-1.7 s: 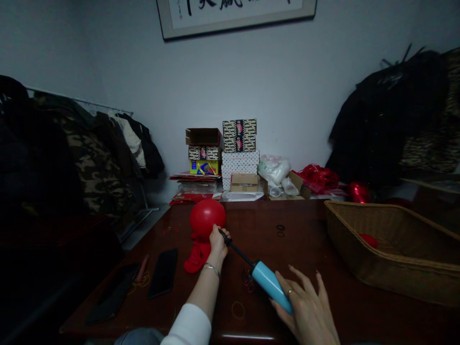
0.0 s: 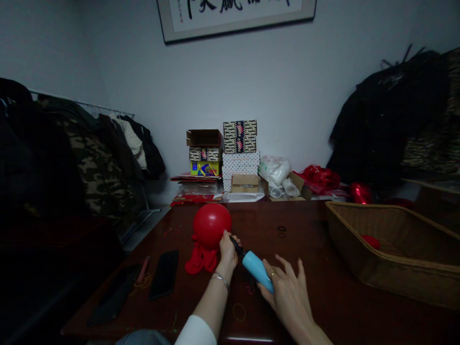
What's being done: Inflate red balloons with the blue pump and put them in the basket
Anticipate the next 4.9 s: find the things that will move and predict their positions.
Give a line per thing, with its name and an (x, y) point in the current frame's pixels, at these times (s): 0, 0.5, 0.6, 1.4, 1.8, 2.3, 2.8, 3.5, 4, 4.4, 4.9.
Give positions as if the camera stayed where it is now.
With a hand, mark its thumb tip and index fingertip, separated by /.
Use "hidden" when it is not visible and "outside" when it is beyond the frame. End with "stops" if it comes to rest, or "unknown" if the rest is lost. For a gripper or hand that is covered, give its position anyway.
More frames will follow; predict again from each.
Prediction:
blue hand pump: (254, 265) (255, 270) (258, 272) (253, 264) (252, 266) (267, 281) (254, 267) (265, 279) (260, 273) (253, 266) (264, 280)
right hand: (264, 281)/(262, 262) (266, 289)/(265, 267) (270, 294)/(268, 270) (262, 279)/(261, 260) (262, 283)/(261, 262) (281, 307)/(279, 278) (263, 282)/(262, 262) (277, 304)/(275, 276) (271, 295)/(270, 272) (260, 280)/(260, 262) (278, 306)/(275, 278)

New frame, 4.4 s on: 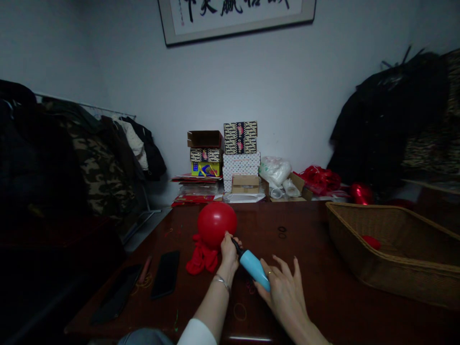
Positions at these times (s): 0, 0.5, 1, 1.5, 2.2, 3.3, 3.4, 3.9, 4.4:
inflated red balloon: (217, 224) (208, 225) (211, 225) (217, 225) (212, 225) (208, 223) (207, 223) (213, 225) (213, 224)
blue hand pump: (253, 265) (264, 279) (260, 272) (252, 267) (264, 279) (264, 279) (265, 280) (256, 269) (253, 267)
left hand: (229, 228)/(232, 237) (220, 225)/(223, 232) (224, 226)/(228, 234) (227, 229)/(231, 238) (225, 228)/(228, 235) (221, 223)/(224, 231) (221, 223)/(224, 231) (227, 227)/(231, 236) (226, 226)/(230, 233)
right hand: (260, 280)/(260, 261) (277, 305)/(275, 277) (271, 294)/(270, 270) (259, 284)/(260, 263) (276, 304)/(274, 278) (277, 306)/(275, 279) (279, 308)/(277, 280) (265, 288)/(265, 267) (260, 284)/(262, 263)

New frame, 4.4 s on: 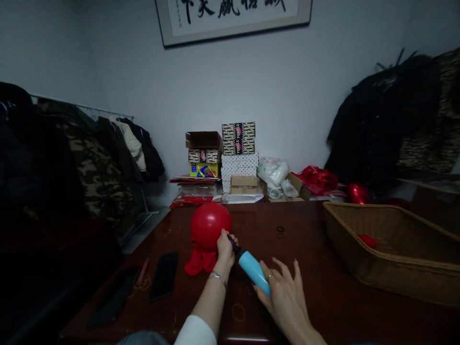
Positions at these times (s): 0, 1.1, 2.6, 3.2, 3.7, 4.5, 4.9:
blue hand pump: (252, 267) (253, 264) (253, 265) (268, 279) (260, 269) (264, 277) (264, 274)
right hand: (259, 284)/(260, 263) (260, 279)/(259, 259) (260, 279)/(260, 259) (281, 304)/(279, 277) (270, 288)/(269, 266) (276, 301)/(275, 275) (276, 297)/(275, 272)

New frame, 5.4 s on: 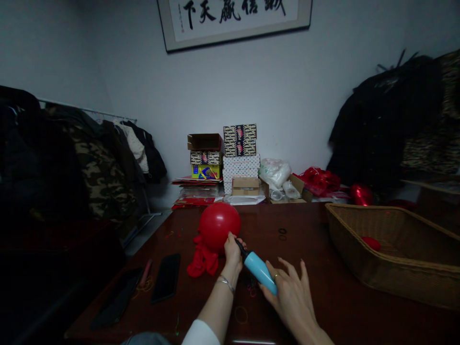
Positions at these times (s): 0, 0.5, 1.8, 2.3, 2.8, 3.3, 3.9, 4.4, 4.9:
blue hand pump: (258, 268) (272, 281) (262, 275) (269, 279) (257, 267) (266, 275) (265, 276) (257, 268) (273, 284)
right hand: (265, 283)/(265, 263) (285, 308)/(284, 280) (275, 298)/(274, 273) (280, 303)/(280, 278) (263, 281)/(264, 262) (278, 298)/(277, 273) (277, 299)/(276, 275) (264, 284)/(265, 264) (287, 311)/(285, 283)

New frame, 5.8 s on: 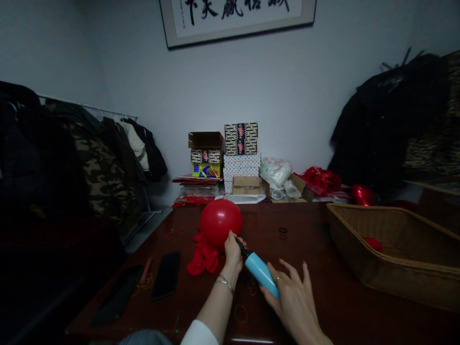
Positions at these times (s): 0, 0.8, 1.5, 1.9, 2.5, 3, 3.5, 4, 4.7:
blue hand pump: (259, 268) (272, 284) (263, 272) (272, 283) (266, 273) (262, 270) (263, 272) (267, 274) (291, 268)
right hand: (266, 285)/(267, 265) (285, 308)/(284, 284) (272, 293)/(272, 271) (284, 312)/(284, 284) (276, 296)/(275, 273) (268, 288)/(270, 267) (269, 292)/(272, 270) (276, 296)/(276, 274) (300, 287)/(303, 270)

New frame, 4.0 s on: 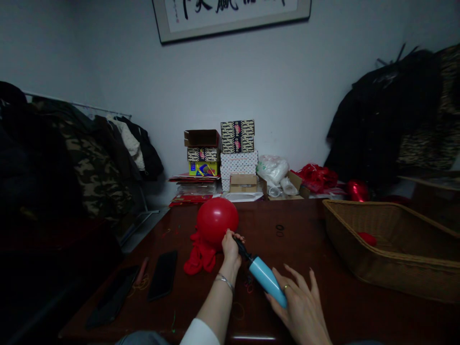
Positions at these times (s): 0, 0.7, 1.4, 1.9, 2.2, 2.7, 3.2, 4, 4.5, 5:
inflated red balloon: (217, 222) (209, 225) (224, 227) (224, 227) (231, 221) (235, 224) (262, 238) (243, 266) (237, 247) (230, 282)
blue hand pump: (262, 272) (287, 265) (300, 259) (294, 260) (299, 272) stops
left hand: (230, 226)/(234, 234) (226, 228)/(228, 237) (234, 238)/(236, 248) (234, 239)/(235, 248) (239, 238)/(240, 248) (241, 244)/(240, 256) (249, 255)/(244, 271) (241, 257)/(247, 253) (235, 253)/(235, 245) (232, 259)/(239, 255)
right hand: (272, 293)/(272, 271) (296, 284)/(300, 266) (304, 269)/(309, 260) (289, 264)/(297, 245) (265, 258)/(270, 234) (249, 264)/(250, 234) (246, 257)/(244, 234) (239, 272)/(243, 237) (245, 269)/(242, 241) (235, 280)/(236, 242)

